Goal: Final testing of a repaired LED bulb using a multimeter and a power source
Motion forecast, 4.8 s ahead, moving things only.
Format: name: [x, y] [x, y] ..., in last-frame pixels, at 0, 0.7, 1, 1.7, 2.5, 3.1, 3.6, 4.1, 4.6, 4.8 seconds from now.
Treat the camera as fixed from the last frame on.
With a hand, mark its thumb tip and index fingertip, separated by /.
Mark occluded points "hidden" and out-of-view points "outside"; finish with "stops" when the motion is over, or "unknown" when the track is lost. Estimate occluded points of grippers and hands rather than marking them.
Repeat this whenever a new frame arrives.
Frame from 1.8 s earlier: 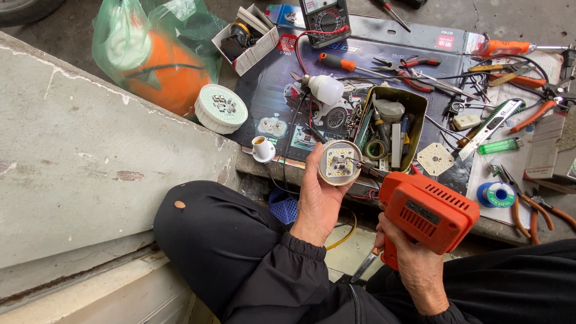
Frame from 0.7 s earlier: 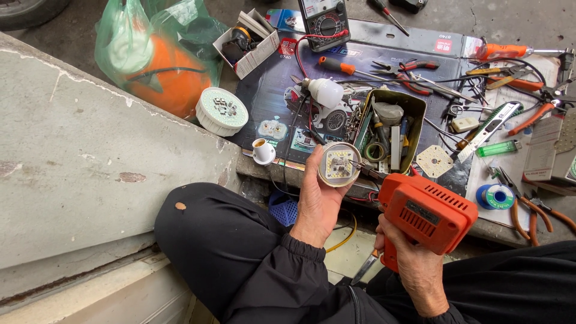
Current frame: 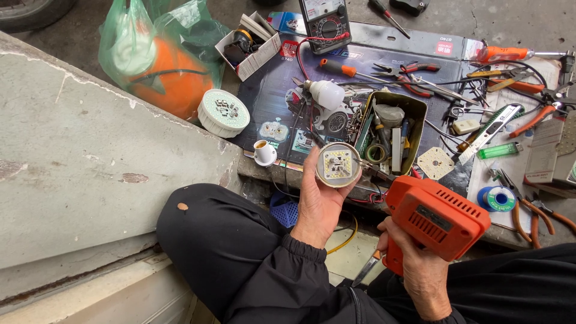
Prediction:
open LED bulb without dome: [338, 166] [340, 165] [340, 165] [342, 166] [340, 166] [338, 165] [332, 164] [334, 162] [354, 165] [357, 168]
orange soldering gun: [434, 217] [428, 213] [427, 213] [426, 212] [450, 214] [458, 212] [462, 212] [464, 211] outside outside
left hand: [313, 153]/[331, 147] [314, 152]/[333, 148] [313, 153]/[333, 148] [316, 153]/[336, 149] [311, 154]/[336, 150] [309, 153]/[334, 149] [306, 153]/[326, 149] [305, 153]/[329, 148] [331, 151]/[348, 150] [333, 152]/[351, 152]
right hand: [391, 225]/[393, 213] [387, 223]/[387, 217] [387, 223]/[389, 215] [386, 223]/[388, 214] [402, 217]/[405, 199] [411, 213]/[414, 197] [413, 212]/[418, 195] [414, 210]/[416, 196] outside outside

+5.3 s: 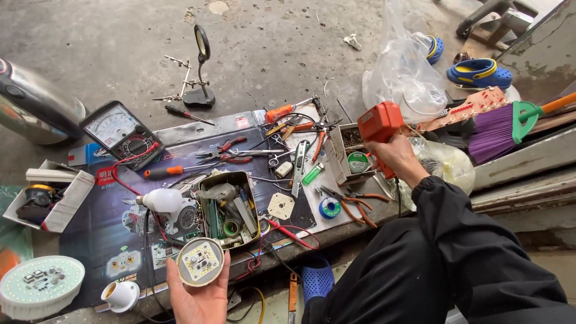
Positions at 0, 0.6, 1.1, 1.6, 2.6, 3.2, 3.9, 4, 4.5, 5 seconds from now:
open LED bulb without dome: [201, 262] [201, 260] [184, 257] stops
orange soldering gun: [381, 126] [387, 127] [389, 137] [385, 141] [385, 145] stops
left hand: [168, 264]/[189, 251] [169, 260]/[191, 247] [149, 252]/[183, 233] [154, 256]/[189, 239] [157, 252]/[187, 238] [157, 254]/[184, 240] [162, 250]/[185, 239] [162, 249]/[185, 239] [163, 249]/[185, 239] [158, 253]/[185, 241]
right hand: [370, 147]/[370, 143] [372, 146]/[374, 144] [373, 152]/[373, 151] [367, 152]/[372, 165] [369, 159]/[369, 161] [368, 160]/[368, 162] [367, 161]/[367, 162] [367, 161]/[366, 163] [369, 161]/[368, 164] [371, 159]/[370, 157]

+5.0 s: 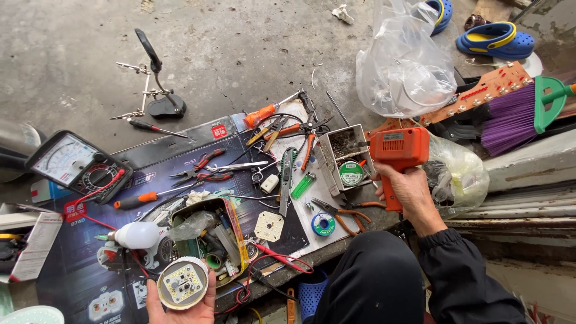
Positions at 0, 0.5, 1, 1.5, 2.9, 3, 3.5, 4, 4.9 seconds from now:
open LED bulb without dome: [183, 283] [173, 296] [174, 310] [183, 298] [195, 306] stops
orange soldering gun: [399, 150] [375, 152] [363, 144] [364, 155] hidden hidden hidden hidden hidden
left hand: [149, 283]/[179, 262] [136, 301]/[166, 275] [135, 317]/[167, 285] [145, 307]/[165, 282] [148, 318]/[182, 292] [149, 317]/[183, 292] [153, 316]/[184, 290] [161, 313]/[187, 289] [163, 312]/[180, 294]
right hand: [379, 167]/[379, 162] [370, 155]/[356, 165] [362, 146]/[353, 157] [410, 164]/[391, 162] outside/[205, 278] outside/[206, 278] outside/[204, 275] stops

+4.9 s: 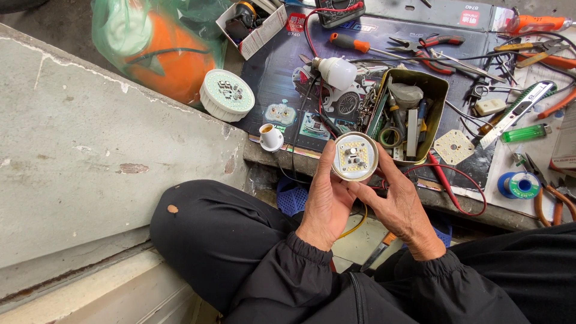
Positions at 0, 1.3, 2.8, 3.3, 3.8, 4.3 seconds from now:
right hand: [346, 185]/[371, 139] [346, 184]/[369, 139] [348, 183]/[365, 144] [371, 166]/[373, 142] stops

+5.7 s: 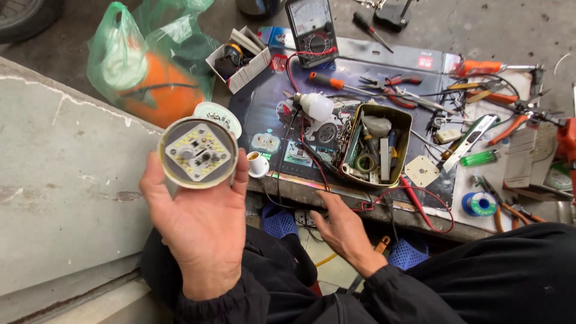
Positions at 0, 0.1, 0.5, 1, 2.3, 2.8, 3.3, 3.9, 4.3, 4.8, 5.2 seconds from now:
open LED bulb without dome: [199, 153] [195, 155] [213, 153] [205, 148] [213, 150] [250, 146] [306, 165] [332, 169] [359, 150] [364, 148] [365, 135]
black multimeter probe: [322, 162] [322, 162] [322, 162] [322, 162] hidden [438, 191] [463, 181] [444, 179] [434, 177] [420, 146] [387, 175]
red multimeter probe: [413, 198] [413, 198] [413, 198] [413, 198] [413, 198] [413, 198] [413, 198] [408, 186] [432, 166] [418, 128] [388, 158]
left hand: [156, 160]/[187, 131] [154, 162]/[186, 134] [172, 154]/[205, 137] [165, 151]/[198, 134] [173, 150]/[204, 133] [215, 141]/[242, 128] [280, 152]/[297, 148] [308, 154]/[326, 152] [338, 133]/[356, 136] [349, 130]/[360, 137] [380, 139]/[348, 105]
right hand: [315, 214]/[320, 189] [309, 203]/[314, 181] [304, 197]/[312, 200] [330, 197]/[340, 188] [310, 155]/[310, 151] [460, 172]/[460, 170] [479, 170]/[463, 173] [414, 191]/[425, 192] [424, 176]/[430, 176] [407, 144]/[398, 144] [398, 132]/[368, 146]

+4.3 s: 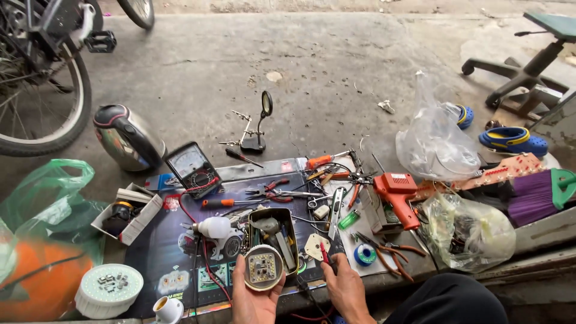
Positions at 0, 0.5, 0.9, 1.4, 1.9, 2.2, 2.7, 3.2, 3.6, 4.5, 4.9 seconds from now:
open LED bulb without dome: [263, 267] [267, 263] [260, 255] [276, 264] [287, 263] [289, 266] [266, 276] [264, 270] [267, 267] [277, 277] [277, 276]
white bulb socket: [167, 309] [167, 309] [167, 309] [167, 309] [167, 309] [167, 309] [167, 309] [163, 321] [172, 292] [245, 273] [247, 275]
black multimeter probe: [332, 263] [305, 248] [291, 284] [304, 277] [300, 280] [298, 282] [295, 286] [292, 264] [300, 263] [302, 265] [302, 269]
red multimeter probe: [325, 255] [296, 236] [284, 269] [296, 256] [297, 243] [294, 246] [285, 260] [287, 254] [294, 252] stops
left hand: [238, 261]/[257, 253] [248, 253]/[261, 253] [271, 256]/[238, 234] [251, 256]/[256, 252] [255, 261]/[262, 242] [278, 271]/[269, 245] [244, 272]/[239, 256] [177, 306]/outside [192, 289]/[169, 292] [252, 285]/[254, 263] [254, 286]/[254, 264]
right hand: [324, 265]/[329, 263] [294, 250]/[289, 252] [283, 244]/[267, 262] [295, 249]/[276, 260] [306, 244]/[284, 258] [305, 247]/[281, 262] [282, 267]/[275, 272] [271, 262]/[278, 260] [275, 267]/[283, 256] [273, 268]/[288, 262] [273, 281]/[290, 247]

